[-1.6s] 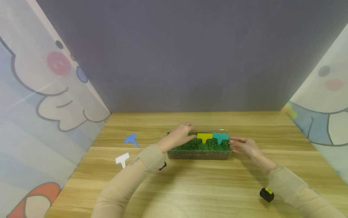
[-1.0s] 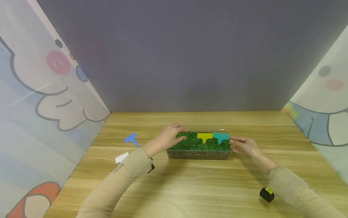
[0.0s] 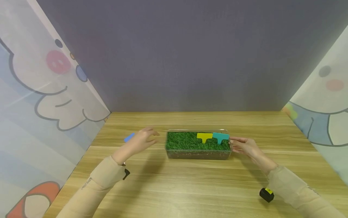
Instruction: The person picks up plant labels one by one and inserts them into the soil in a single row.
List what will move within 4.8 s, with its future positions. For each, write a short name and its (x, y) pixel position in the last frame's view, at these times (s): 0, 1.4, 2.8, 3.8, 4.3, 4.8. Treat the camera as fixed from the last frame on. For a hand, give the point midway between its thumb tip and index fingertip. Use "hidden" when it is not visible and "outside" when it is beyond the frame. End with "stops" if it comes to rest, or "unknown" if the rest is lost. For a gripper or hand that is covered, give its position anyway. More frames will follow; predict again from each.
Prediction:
left hand: (157, 140) (125, 156) (121, 161) (119, 163) (119, 161) (119, 154)

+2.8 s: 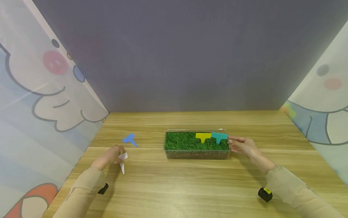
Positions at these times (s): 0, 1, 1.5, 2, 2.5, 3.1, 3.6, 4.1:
white T-shaped plant label: (122, 160) (121, 160) (122, 160) (120, 156) (125, 149) (135, 140) (146, 133) (156, 129)
left hand: (120, 162) (117, 163) (117, 162) (118, 154) (123, 146) (134, 138) (145, 130) (155, 125)

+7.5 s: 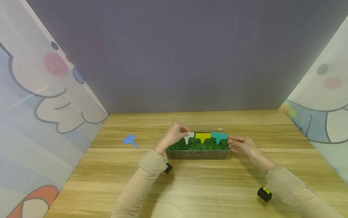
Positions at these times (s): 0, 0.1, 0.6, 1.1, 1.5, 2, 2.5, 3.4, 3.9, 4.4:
left hand: (190, 136) (190, 136) (191, 137) (191, 136) (191, 136) (190, 136) (183, 134) (164, 135) (152, 136) (140, 137)

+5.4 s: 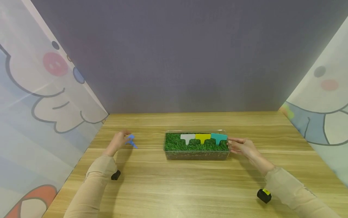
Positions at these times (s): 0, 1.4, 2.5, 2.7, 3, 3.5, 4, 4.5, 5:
blue T-shaped plant label: (130, 140) (130, 140) (129, 140) (129, 140) (129, 140) (130, 138) (132, 135) (137, 131) (143, 128)
left hand: (127, 137) (128, 142) (126, 144) (127, 143) (125, 142) (125, 136) (126, 132) (133, 129) (141, 125)

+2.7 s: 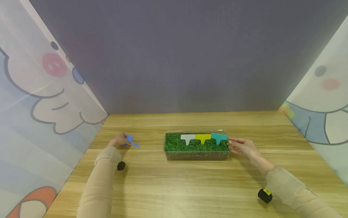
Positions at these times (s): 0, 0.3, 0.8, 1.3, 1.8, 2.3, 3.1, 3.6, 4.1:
blue T-shaped plant label: (129, 140) (129, 141) (130, 139) (131, 136) (137, 132) (143, 129) (157, 127) (165, 129) (170, 132)
left hand: (127, 144) (125, 142) (125, 137) (126, 132) (133, 129) (141, 126) (155, 124) (164, 127) (170, 129)

